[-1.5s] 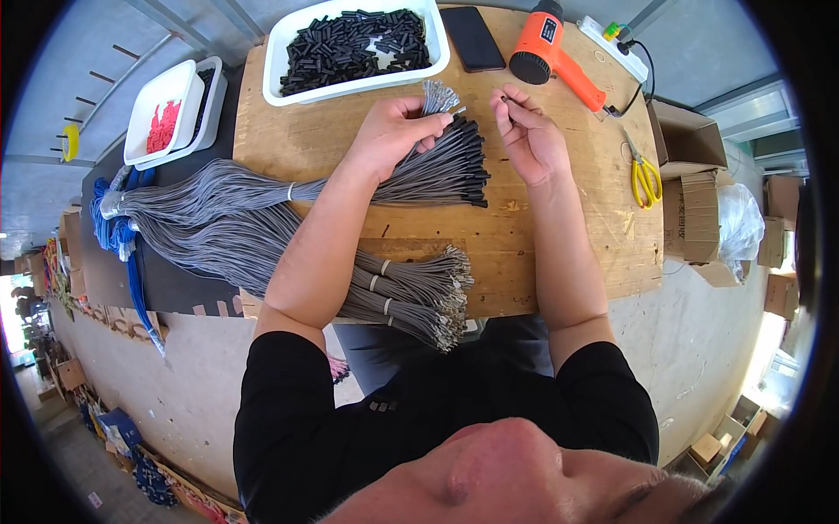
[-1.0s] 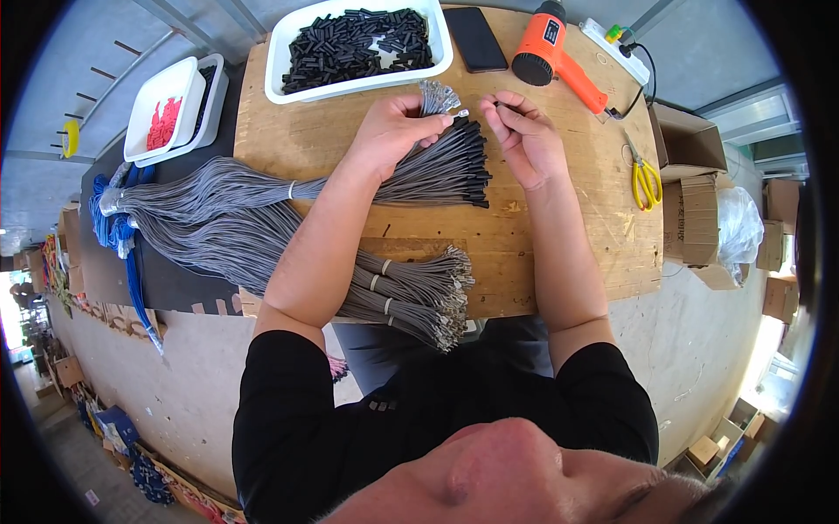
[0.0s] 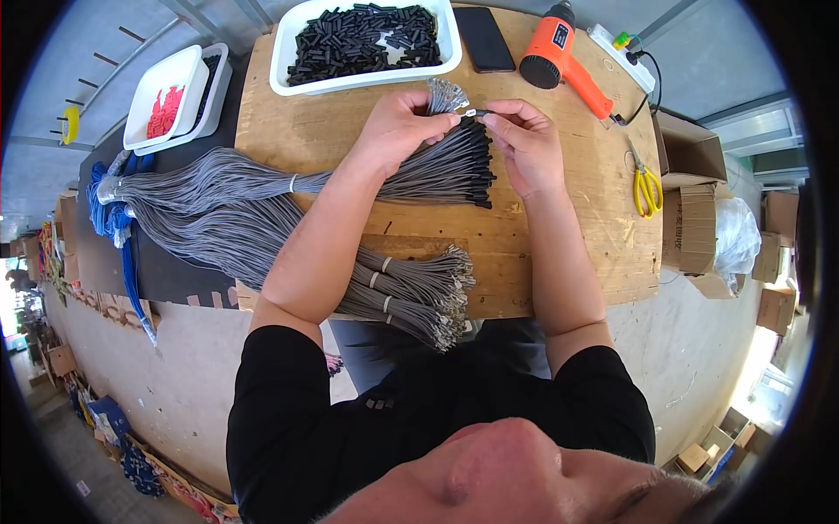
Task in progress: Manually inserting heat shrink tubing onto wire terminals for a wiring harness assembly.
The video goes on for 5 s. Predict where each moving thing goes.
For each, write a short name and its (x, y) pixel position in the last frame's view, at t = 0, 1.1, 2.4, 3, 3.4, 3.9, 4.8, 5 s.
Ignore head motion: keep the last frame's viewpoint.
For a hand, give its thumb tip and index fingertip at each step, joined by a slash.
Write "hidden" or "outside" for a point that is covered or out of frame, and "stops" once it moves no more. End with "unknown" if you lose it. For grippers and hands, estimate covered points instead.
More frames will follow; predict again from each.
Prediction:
right hand: (488, 118)/(489, 106) (488, 117)/(488, 111) (497, 112)/(489, 118) (500, 112)/(491, 111) (510, 109)/(504, 95) (485, 118)/(480, 110) (510, 105)/(494, 94) (494, 114)/(488, 101)

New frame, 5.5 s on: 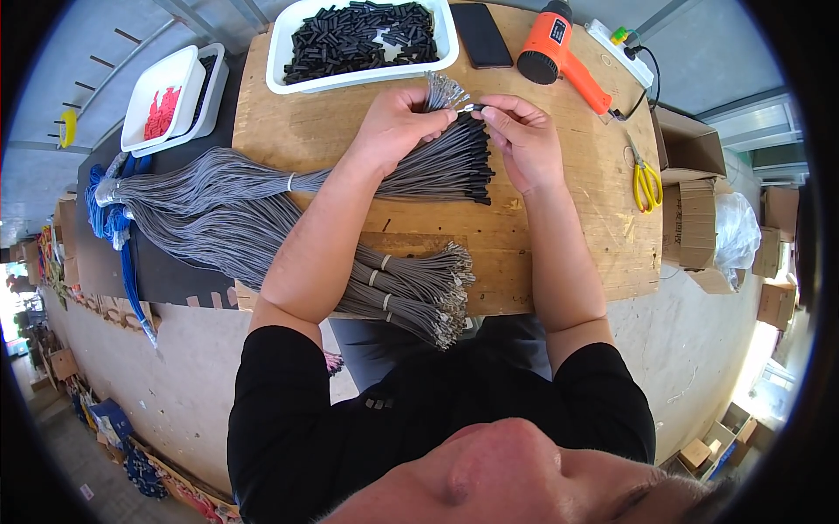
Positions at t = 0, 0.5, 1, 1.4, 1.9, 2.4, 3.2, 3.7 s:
right hand: (488, 111)/(483, 100) (490, 107)/(483, 100) (494, 105)/(486, 103) (504, 101)/(489, 105) (493, 105)/(479, 110) stops

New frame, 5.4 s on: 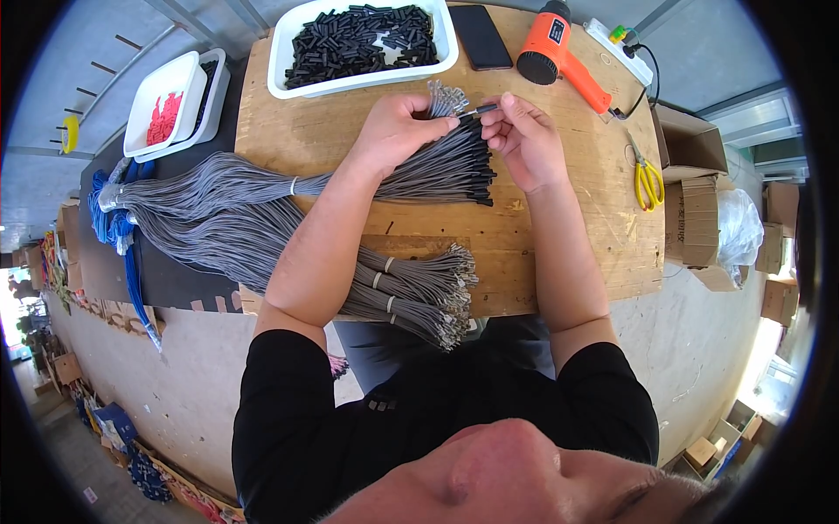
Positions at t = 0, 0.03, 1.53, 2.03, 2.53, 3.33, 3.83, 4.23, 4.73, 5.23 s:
bunch of grey wires with metal terminals: (446, 101) (445, 101) (443, 95) (435, 87) (435, 78) (443, 85) (458, 111) (466, 101) (459, 90) (455, 90)
handful of black heat shrink tubes: hidden hidden hidden hidden hidden hidden hidden (372, 56) (399, 26) (405, 9)
left hand: (454, 125)/(450, 124) (454, 125)/(450, 124) (452, 115)/(450, 118) (440, 110)/(446, 103) (442, 98)/(445, 98) (452, 110)/(453, 109) (458, 141)/(462, 133) (469, 133)/(474, 125) (465, 124)/(466, 115) (462, 123)/(464, 115)
right hand: (503, 102)/(489, 102) (504, 101)/(489, 102) (513, 99)/(499, 99) (482, 115)/(475, 102) (457, 122)/(457, 117) (481, 51)/(472, 43) (387, 69)/(340, 51) (383, 65)/(359, 59) (376, 9)/(372, 14) outside

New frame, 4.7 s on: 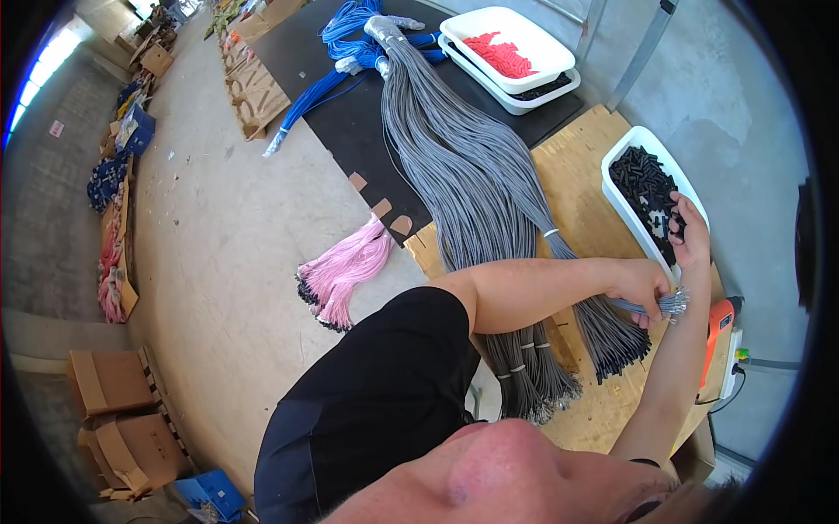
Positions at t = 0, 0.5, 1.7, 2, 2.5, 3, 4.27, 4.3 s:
bunch of grey wires with metal terminals: (671, 304) (669, 301) (671, 303) (673, 305) (672, 302) (661, 296) (661, 284) (661, 284)
handful of black heat shrink tubes: (678, 223) (687, 214) (690, 223) (687, 223) (710, 277) (656, 344) (671, 335) (671, 335)
left hand: (653, 322)/(658, 319) (653, 320)/(657, 317) (654, 321)/(657, 317) (656, 323)/(658, 319) (659, 318)/(656, 316) (654, 314)/(648, 311) (654, 303)/(651, 301) (654, 303)/(651, 301)
right hand: (681, 198)/(675, 197) (691, 195)/(684, 191) (692, 205)/(686, 198) (693, 203)/(685, 197) (714, 254)/(709, 243) (669, 321)/(665, 318) (689, 317)/(678, 306) (688, 318)/(678, 306)

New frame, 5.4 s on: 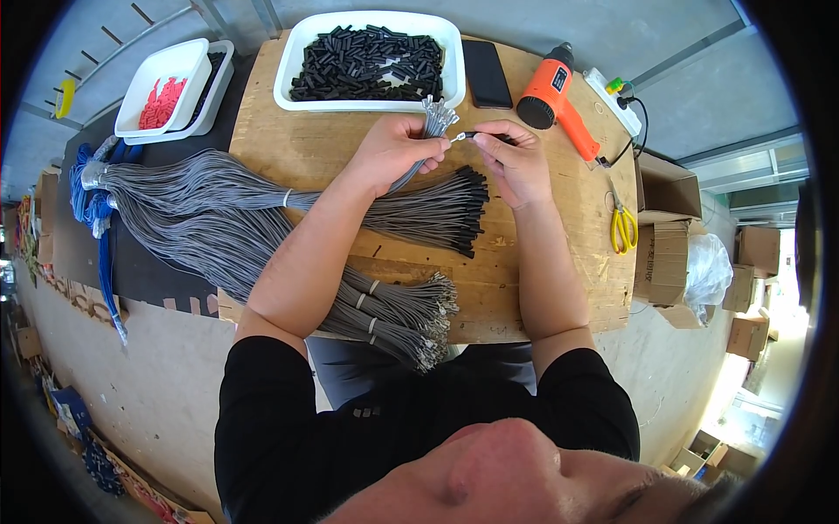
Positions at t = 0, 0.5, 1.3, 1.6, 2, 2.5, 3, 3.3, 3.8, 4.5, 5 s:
handful of black heat shrink tubes: (505, 140) (506, 140) (498, 154) (496, 157) (492, 158) (497, 154) (502, 149) (505, 147) (500, 151) (500, 159) (504, 140)
right hand: (479, 138)/(476, 129) (479, 135)/(475, 129) (493, 126)/(480, 131) (487, 129)/(476, 135) (483, 132)/(476, 136) (479, 131)/(475, 127) (474, 132)/(471, 133) (499, 122)/(482, 124) (497, 127)/(484, 121) (489, 131)/(480, 128) (478, 137)/(476, 128)

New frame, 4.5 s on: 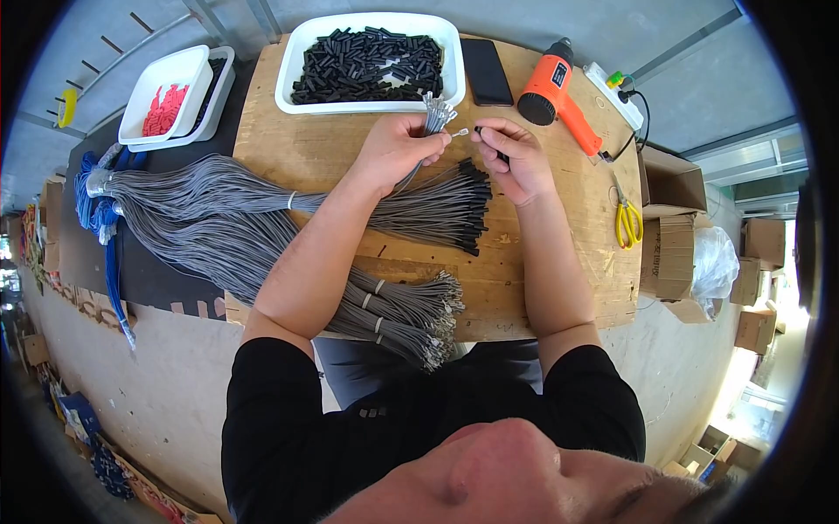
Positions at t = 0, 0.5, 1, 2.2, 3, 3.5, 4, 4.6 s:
bunch of grey wires with metal terminals: (437, 115) (437, 114) (439, 117) (441, 120) (442, 121) (444, 124) stops
handful of black heat shrink tubes: (502, 156) (505, 137) (506, 137) (506, 137) (507, 138) (501, 150) (495, 156) hidden

